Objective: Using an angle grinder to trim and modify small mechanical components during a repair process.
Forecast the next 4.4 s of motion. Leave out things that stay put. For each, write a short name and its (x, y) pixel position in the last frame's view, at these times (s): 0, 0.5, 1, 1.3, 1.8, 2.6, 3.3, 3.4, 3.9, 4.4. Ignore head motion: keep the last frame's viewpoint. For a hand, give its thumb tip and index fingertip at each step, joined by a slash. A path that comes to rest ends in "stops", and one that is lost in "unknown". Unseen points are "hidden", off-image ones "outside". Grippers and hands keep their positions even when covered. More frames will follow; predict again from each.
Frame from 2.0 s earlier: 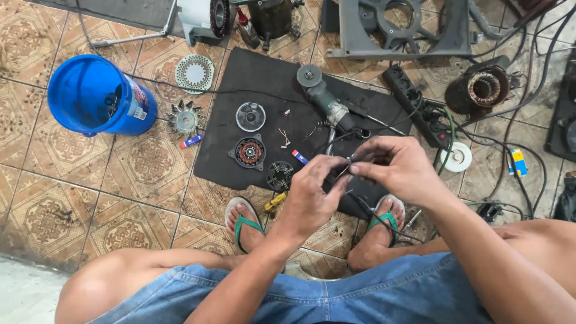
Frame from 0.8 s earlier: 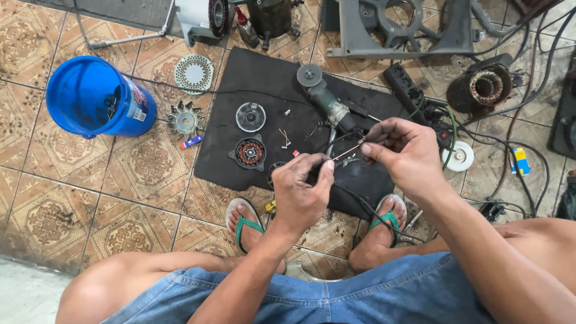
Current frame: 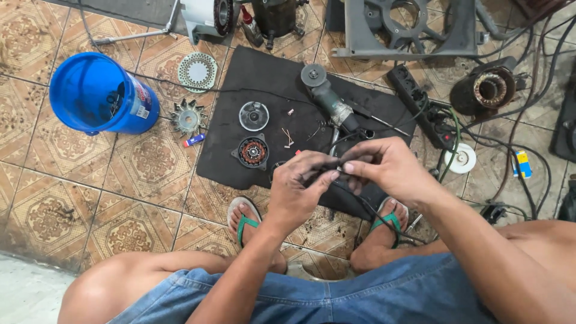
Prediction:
small carbon brush with copper lead: (340, 168) (298, 142) (263, 131) (259, 130) (278, 136) (305, 145) (331, 153) (308, 136) (305, 140) (304, 142)
green angle grinder: (330, 102) (330, 102) (325, 106) (327, 106) (417, 65) (439, 106) (428, 141) (407, 159) (355, 189) (349, 191)
left hand: (336, 172)/(336, 159) (295, 147)/(295, 143) (263, 138)/(261, 131) (258, 136)/(256, 128) (278, 148)/(274, 136) (410, 229)/(411, 215) (333, 160)/(332, 150) (309, 144)/(304, 134) (304, 148)/(301, 142) (302, 146)/(298, 141)
right hand: (347, 169)/(344, 161) (334, 110)/(335, 107) (325, 118)/(341, 105) (317, 118)/(340, 114) (432, 50)/(443, 45) (419, 117)/(422, 111) (411, 160)/(418, 145) (395, 180)/(400, 162) (342, 218)/(348, 194) (337, 222)/(342, 199)

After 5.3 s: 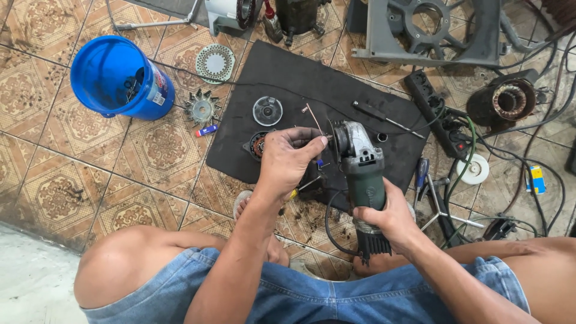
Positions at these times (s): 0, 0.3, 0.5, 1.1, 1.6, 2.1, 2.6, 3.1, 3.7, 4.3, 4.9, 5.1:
small carbon brush with copper lead: (326, 137) (328, 139) (330, 141) (330, 139) (342, 164) (365, 179) (373, 179) (372, 186) (327, 137) (334, 144) stops
green angle grinder: (365, 186) (366, 186) (366, 184) (367, 186) (380, 177) (391, 169) (394, 168) (389, 170) (368, 189) stops
left hand: (325, 139)/(322, 137) (327, 142)/(324, 138) (329, 143)/(327, 139) (328, 142)/(325, 140) (342, 167)/(342, 162) (364, 184)/(363, 176) (372, 187)/(374, 173) (368, 194)/(372, 180) (327, 148)/(319, 134) (335, 153)/(327, 138) stops
right hand: (348, 216)/(355, 197) (349, 215)/(357, 195) (349, 211)/(356, 193) (350, 214)/(357, 195) (356, 192)/(367, 183) (368, 182)/(381, 175) (372, 182)/(383, 172) (372, 188)/(379, 178) (351, 217)/(358, 194) stops

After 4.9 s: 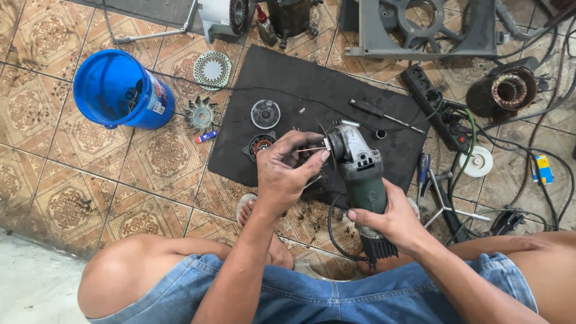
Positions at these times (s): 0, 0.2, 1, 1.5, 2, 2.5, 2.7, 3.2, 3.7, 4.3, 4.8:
small carbon brush with copper lead: (326, 145) (325, 144) (326, 144) (327, 146) (338, 156) (361, 185) (363, 186) (363, 188) (367, 186) (341, 167) (319, 152)
green angle grinder: (366, 191) (365, 189) (367, 191) (367, 189) (373, 184) (387, 170) (390, 168) (385, 172) (386, 171) (380, 177) (364, 193)
left hand: (329, 154)/(321, 141) (328, 152)/(320, 140) (329, 153)/(322, 140) (329, 153)/(321, 140) (340, 168)/(333, 152) (362, 201)/(360, 183) (358, 193)/(360, 182) (359, 193)/(359, 179) (366, 194)/(364, 178) (340, 179)/(336, 161) (320, 161)/(313, 146)
right hand: (348, 217)/(356, 194) (347, 214)/(355, 194) (350, 218)/(357, 192) (350, 217)/(358, 193) (353, 206)/(361, 188) (366, 186)/(376, 175) (369, 184)/(378, 173) (366, 188)/(374, 178) (369, 187)/(375, 180) (363, 199)/(367, 184) (346, 219)/(352, 194)

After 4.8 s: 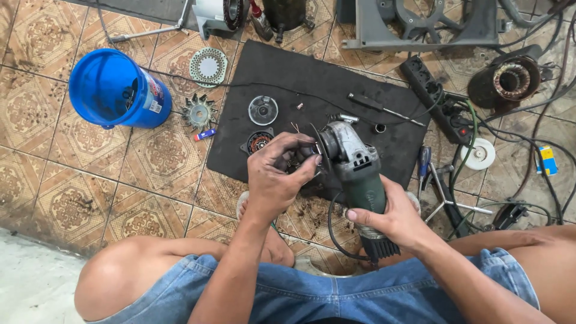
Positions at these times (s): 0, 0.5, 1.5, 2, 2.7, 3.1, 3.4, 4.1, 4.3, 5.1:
small carbon brush with copper lead: (318, 149) (317, 149) (319, 149) (321, 149) (322, 149) (321, 149) (320, 150) (326, 154) (343, 178) (361, 188)
green angle grinder: (364, 190) (366, 192) (366, 192) (365, 193) (366, 194) (364, 193) (367, 194) (365, 189) (375, 178) (386, 171)
left hand: (319, 158)/(312, 143) (319, 156)/(312, 143) (320, 157)/(314, 143) (322, 159)/(316, 144) (324, 159)/(317, 144) (322, 159)/(316, 144) (321, 158)/(315, 145) (328, 164)/(322, 148) (341, 192)/(339, 171) (362, 199)/(357, 182)
right hand: (347, 216)/(353, 191) (347, 218)/(353, 193) (346, 217)/(352, 193) (347, 216)/(354, 193) (346, 218)/(353, 195) (348, 217)/(355, 197) (348, 217)/(355, 194) (344, 209)/(352, 190) (352, 198)/(361, 183) (366, 189)/(375, 177)

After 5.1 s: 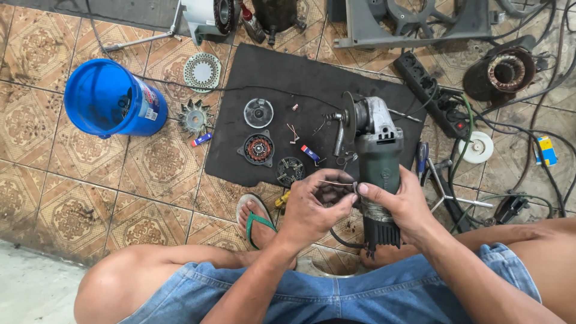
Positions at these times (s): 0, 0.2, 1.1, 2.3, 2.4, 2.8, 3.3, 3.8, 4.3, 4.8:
small carbon brush with copper lead: (353, 186) (352, 186) (309, 151) (309, 150) (309, 150) (311, 152) (312, 152) (308, 148) (308, 149) (315, 159)
green angle grinder: (379, 168) (379, 168) (360, 193) (360, 194) (360, 193) (359, 195) (361, 192) (361, 197) (361, 196) (368, 182)
left hand: (353, 198)/(349, 181) (352, 197)/(347, 181) (315, 159)/(305, 146) (315, 158)/(306, 146) (315, 158)/(306, 146) (316, 158)/(307, 146) (316, 159)/(307, 146) (311, 155)/(302, 144) (312, 156)/(303, 144) (317, 166)/(312, 152)
right hand: (359, 187)/(368, 175) (359, 189)/(368, 176) (341, 219)/(346, 195) (348, 220)/(351, 196) (347, 221)/(352, 197) (347, 220)/(351, 198) (350, 218)/(350, 196) (349, 222)/(352, 196) (348, 222)/(351, 198) (353, 207)/(360, 190)

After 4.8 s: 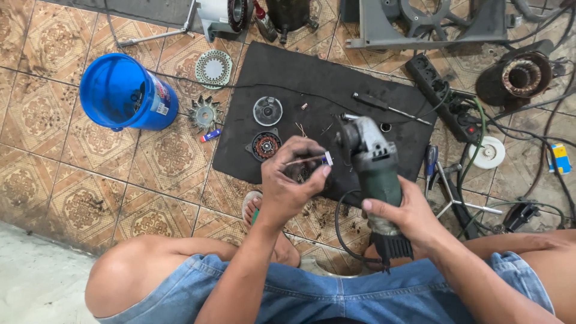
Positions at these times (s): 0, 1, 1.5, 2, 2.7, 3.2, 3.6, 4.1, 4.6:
small carbon brush with copper lead: (327, 158) (391, 242) (393, 259) (325, 216) (262, 162) (319, 165) (409, 153) (432, 157) (389, 169)
green angle grinder: (379, 184) (422, 144) (376, 141) (338, 105) (341, 102) (348, 101) stops
round black brush holder plate: hidden (289, 175) (289, 175) (289, 175) (289, 175) (289, 175) (289, 175) (302, 177) (348, 186)
left hand: (329, 166)/(324, 152) (383, 247)/(384, 238) (385, 262)/(386, 257) (329, 217)/(325, 207) (267, 162)/(267, 159) (317, 168)/(315, 159) (297, 170)/(295, 153) (293, 187)/(298, 162) (341, 226)/(342, 156)
right hand: (363, 208)/(369, 191) (408, 159)/(410, 154) (375, 142)/(376, 140) (349, 97)/(333, 110) (352, 127)/(371, 106) (325, 163)/(317, 156) (422, 164)/(420, 151) (444, 169)/(444, 152) (397, 179)/(396, 162)

